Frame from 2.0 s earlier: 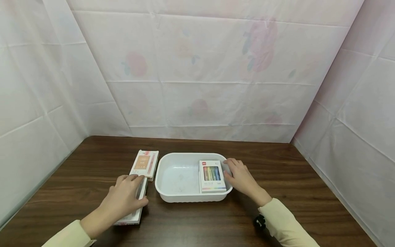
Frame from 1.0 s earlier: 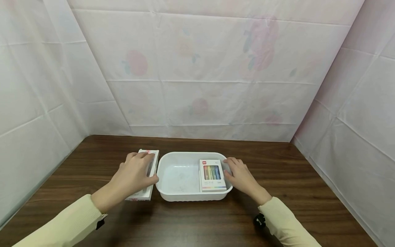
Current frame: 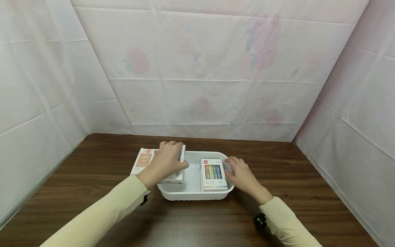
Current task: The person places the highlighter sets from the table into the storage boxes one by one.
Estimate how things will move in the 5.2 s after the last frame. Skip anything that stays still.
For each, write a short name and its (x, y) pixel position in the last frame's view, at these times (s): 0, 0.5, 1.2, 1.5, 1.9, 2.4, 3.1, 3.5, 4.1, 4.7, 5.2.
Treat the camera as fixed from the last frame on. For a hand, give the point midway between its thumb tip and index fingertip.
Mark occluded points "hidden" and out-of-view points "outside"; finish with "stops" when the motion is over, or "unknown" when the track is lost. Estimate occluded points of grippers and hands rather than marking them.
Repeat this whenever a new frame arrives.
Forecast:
green highlighter box: (171, 163) (176, 169) (179, 175) stops
left hand: (178, 154) (184, 159) (185, 170) (186, 172) (186, 173) (187, 172) (184, 165) (178, 158) (160, 151) (149, 154) (150, 161)

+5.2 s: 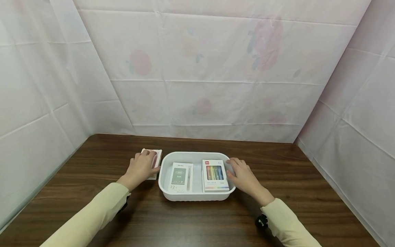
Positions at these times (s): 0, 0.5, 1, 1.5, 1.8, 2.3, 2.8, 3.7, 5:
orange highlighter box: (147, 163) (147, 163) (148, 163) (148, 163) (147, 163) (146, 163) (145, 161) (145, 155) (168, 157)
left hand: (152, 161) (153, 163) (154, 163) (153, 163) (152, 163) (151, 163) (150, 163) (149, 157) (171, 162)

